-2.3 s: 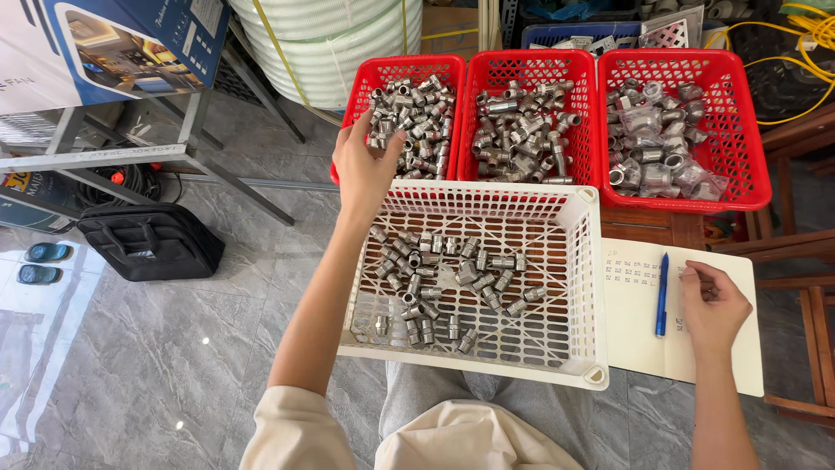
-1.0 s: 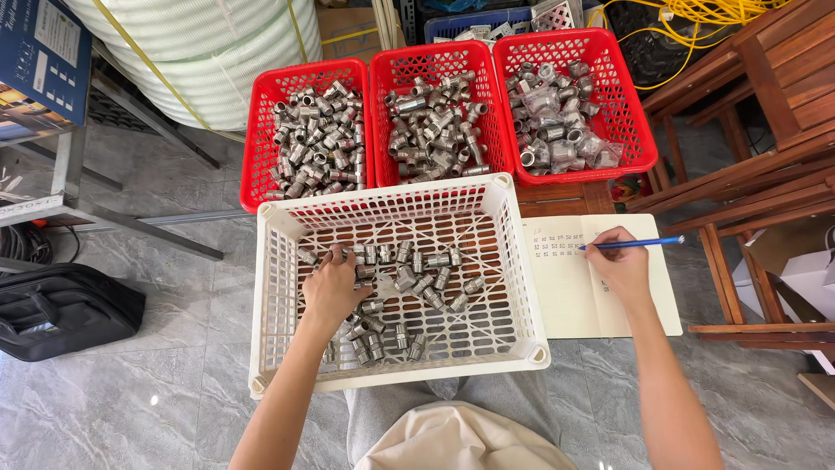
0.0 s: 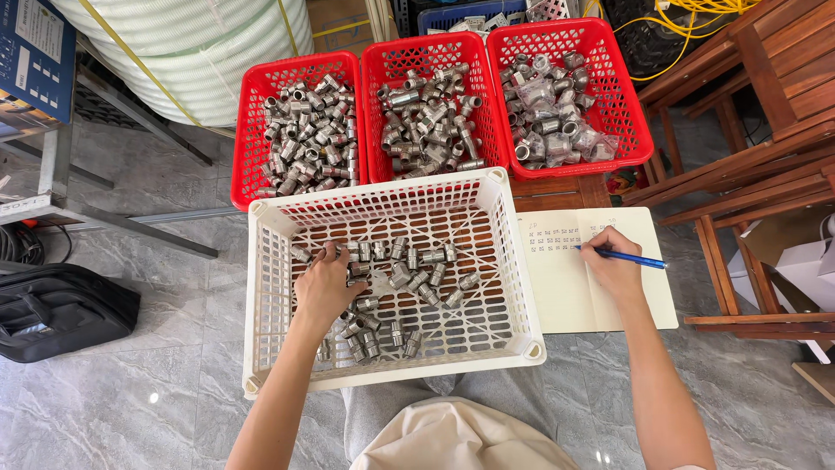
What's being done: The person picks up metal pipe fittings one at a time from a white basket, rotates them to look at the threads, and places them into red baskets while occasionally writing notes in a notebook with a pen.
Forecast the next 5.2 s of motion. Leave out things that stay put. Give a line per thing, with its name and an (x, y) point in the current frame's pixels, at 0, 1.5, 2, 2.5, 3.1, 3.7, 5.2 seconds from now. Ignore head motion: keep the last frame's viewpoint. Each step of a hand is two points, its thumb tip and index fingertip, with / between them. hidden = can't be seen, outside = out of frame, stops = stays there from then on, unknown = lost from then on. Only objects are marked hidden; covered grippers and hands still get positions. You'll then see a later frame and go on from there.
blue pen: (624, 257) (582, 259) stops
large hexagonal metal fitting: (381, 282) (381, 282) (395, 272) (393, 267) (377, 281) (494, 183) hidden
left hand: (369, 288)/(349, 254) (361, 269)/(360, 259) (379, 280)/(394, 270) (399, 283)/(382, 255) (361, 300)/(382, 251) (501, 163)/(498, 187) (375, 297)/(361, 262)
right hand: (583, 248)/(586, 249) (609, 232)/(601, 218) (601, 232)/(598, 225) stops

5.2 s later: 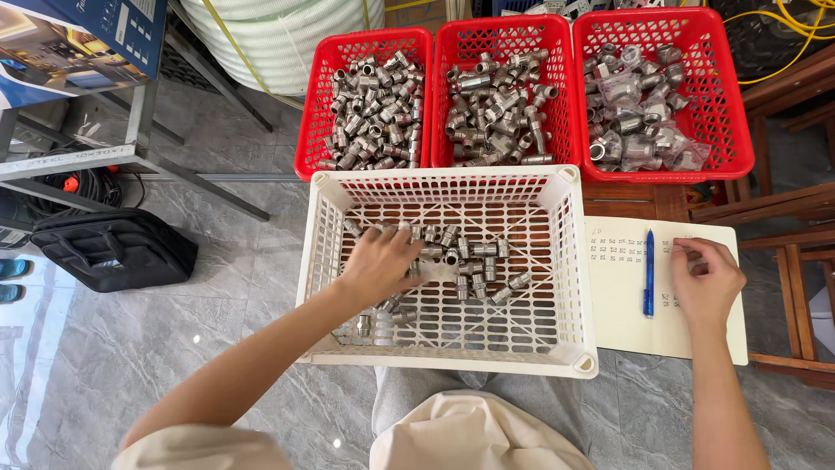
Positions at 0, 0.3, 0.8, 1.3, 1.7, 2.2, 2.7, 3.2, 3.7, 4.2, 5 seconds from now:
blue pen: (650, 273) (650, 273) (662, 278) (780, 296) (758, 342) (757, 344) (659, 275) (651, 280) stops
small threaded metal fitting: hidden hidden hidden hidden hidden hidden hidden hidden hidden (409, 217) (431, 210)
left hand: (427, 280)/(417, 243) (374, 342)/(361, 296) (403, 312)/(381, 255) (412, 267)/(403, 231) (394, 289)/(373, 277) (395, 300)/(375, 292) (392, 307)/(371, 290) (404, 295)/(386, 214) (426, 270)/(397, 226) (413, 236)/(410, 208) (427, 220)/(438, 203)
right hand: (677, 248)/(671, 242) (675, 246)/(673, 240) (661, 258)/(657, 232) (738, 277)/(717, 277) (703, 307)/(712, 314) (709, 306)/(714, 311) (677, 270)/(646, 240) (673, 236)/(681, 222) (672, 236)/(671, 227) stops

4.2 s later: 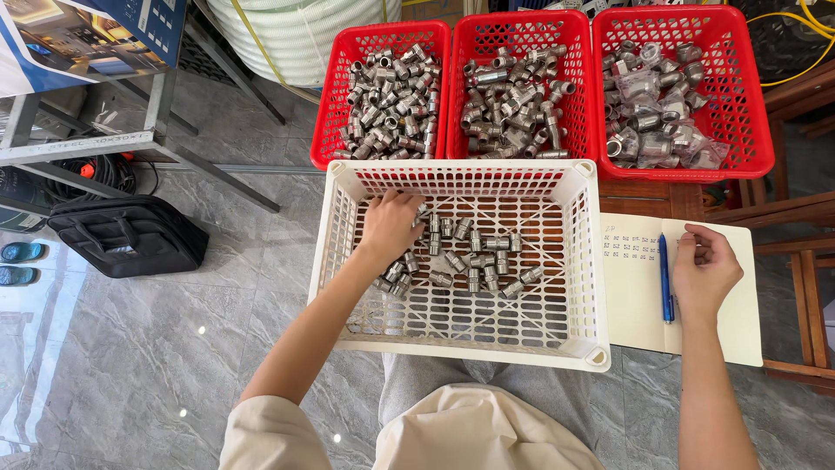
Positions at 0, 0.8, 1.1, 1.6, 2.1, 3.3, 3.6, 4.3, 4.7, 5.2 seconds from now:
small threaded metal fitting: (421, 209) (445, 201) (445, 200) (428, 184) (413, 174) hidden hidden hidden hidden hidden
small threaded metal fitting: (532, 275) (532, 275) (532, 275) (532, 275) (532, 275) (532, 275) (532, 275) (511, 248) (495, 228) (447, 199)
left hand: (424, 228)/(422, 200) (441, 211)/(453, 194) (434, 198)/(448, 182) (414, 185)/(433, 172) (399, 171)/(412, 175) (405, 197)/(419, 187) (451, 246)/(453, 235) (532, 281)/(517, 271) (492, 235)/(497, 218) (438, 203)/(456, 183)

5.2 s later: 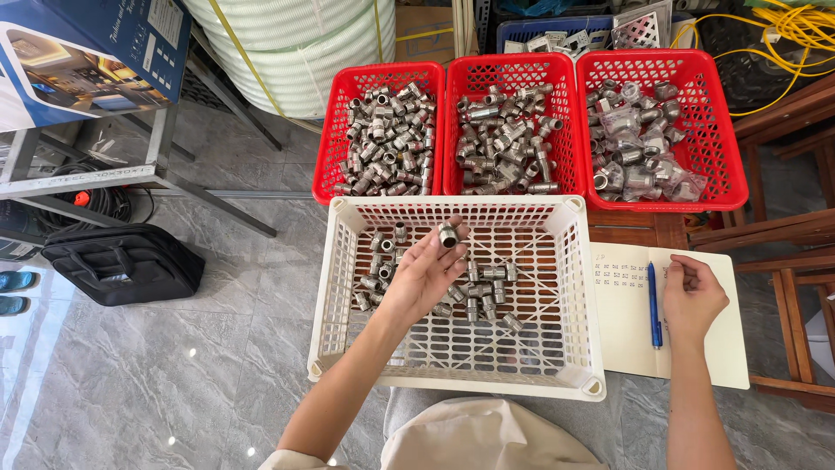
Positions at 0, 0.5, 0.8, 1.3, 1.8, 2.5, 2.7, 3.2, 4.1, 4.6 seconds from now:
small threaded metal fitting: (447, 235) (432, 233) (428, 217) (428, 165) hidden hidden hidden hidden hidden hidden
small threaded metal fitting: (513, 321) (513, 321) (513, 321) (513, 321) (513, 325) (465, 243) (447, 229) (401, 205) (404, 179) hidden
left hand: (439, 240)/(455, 221) (444, 245)/(428, 228) (439, 225)/(433, 210) (443, 159)/(446, 143) (498, 335)/(512, 317) (464, 253)/(459, 232) (453, 244)/(444, 221) (395, 217)/(404, 203) (401, 192)/(397, 168) (406, 225)/(406, 222)

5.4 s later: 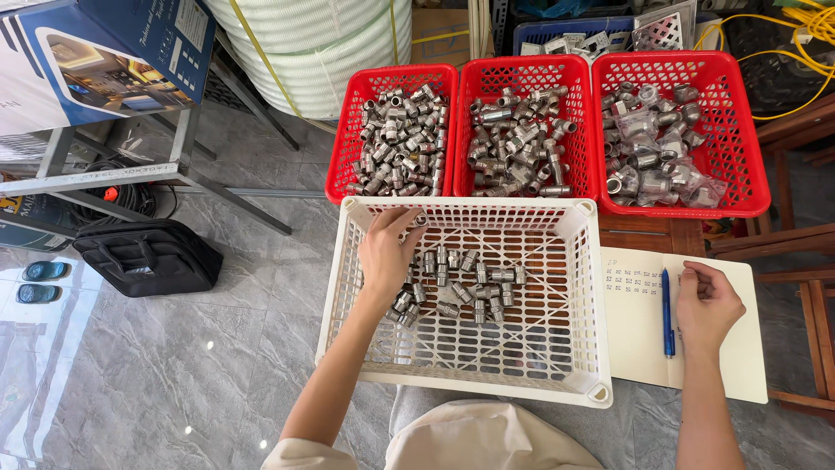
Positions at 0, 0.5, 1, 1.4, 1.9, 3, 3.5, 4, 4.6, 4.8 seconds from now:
blue pen: (667, 312) (667, 312) (667, 312) (667, 312) (667, 312) (751, 305) (717, 324) stops
small threaded metal fitting: (419, 221) (433, 246) (424, 241) (394, 221) hidden hidden hidden hidden hidden hidden
left hand: (422, 226)/(418, 210) (426, 251)/(438, 235) (412, 243)/(432, 230) (396, 220)/(396, 213) (374, 178)/(367, 172) (432, 304)/(424, 268) stops
right hand: (685, 271)/(681, 264) (686, 272)/(681, 264) (686, 272)/(681, 264) (685, 271)/(680, 264) (679, 270)/(679, 263) (689, 294)/(683, 284) (672, 294)/(675, 302) stops

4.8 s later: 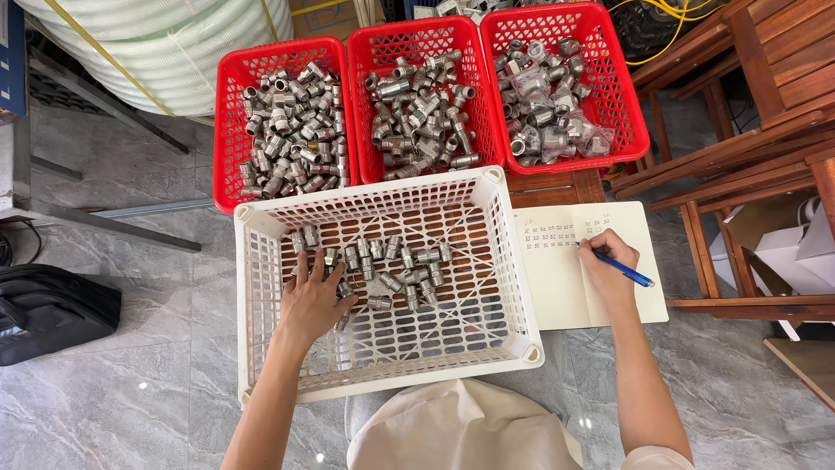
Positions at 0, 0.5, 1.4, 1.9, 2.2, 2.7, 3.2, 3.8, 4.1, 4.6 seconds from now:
blue pen: (617, 265) (626, 263) (576, 250) stops
small threaded metal fitting: (296, 242) (296, 242) (309, 243) (318, 245) (326, 247) (339, 239) (333, 246) (267, 193) (249, 128) (246, 130)
left hand: (360, 298)/(343, 266) (356, 297)/(342, 266) (287, 259)/(293, 252) (319, 251)/(315, 236) (326, 255)/(323, 239) (327, 251)/(333, 247) (316, 261)/(320, 222) (257, 193)/(270, 190) (239, 152)/(236, 132) (297, 254)/(299, 238)
right hand: (582, 245)/(585, 250) (585, 236)/(589, 240) (592, 228)/(587, 215) (587, 227)/(583, 220) stops

